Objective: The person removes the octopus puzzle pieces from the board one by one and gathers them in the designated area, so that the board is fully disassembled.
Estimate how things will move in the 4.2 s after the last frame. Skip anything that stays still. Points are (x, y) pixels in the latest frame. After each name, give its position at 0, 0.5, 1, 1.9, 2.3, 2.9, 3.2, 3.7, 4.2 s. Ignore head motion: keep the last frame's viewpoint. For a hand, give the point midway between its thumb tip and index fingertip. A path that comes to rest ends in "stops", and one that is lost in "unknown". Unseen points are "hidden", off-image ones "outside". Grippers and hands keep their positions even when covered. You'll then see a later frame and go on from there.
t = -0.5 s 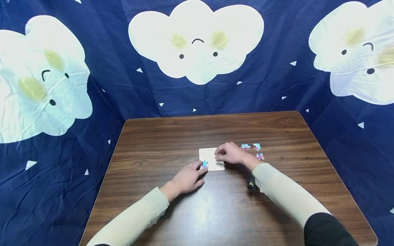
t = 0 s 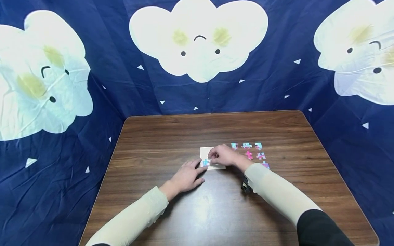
blue corner puzzle piece: (206, 163) (206, 163) (206, 164) (208, 162) (217, 161) (236, 158) (239, 160) (239, 166) (239, 167)
right hand: (205, 162) (203, 164) (202, 164) (204, 160) (213, 158) (232, 156) (236, 159) (235, 164) (236, 164)

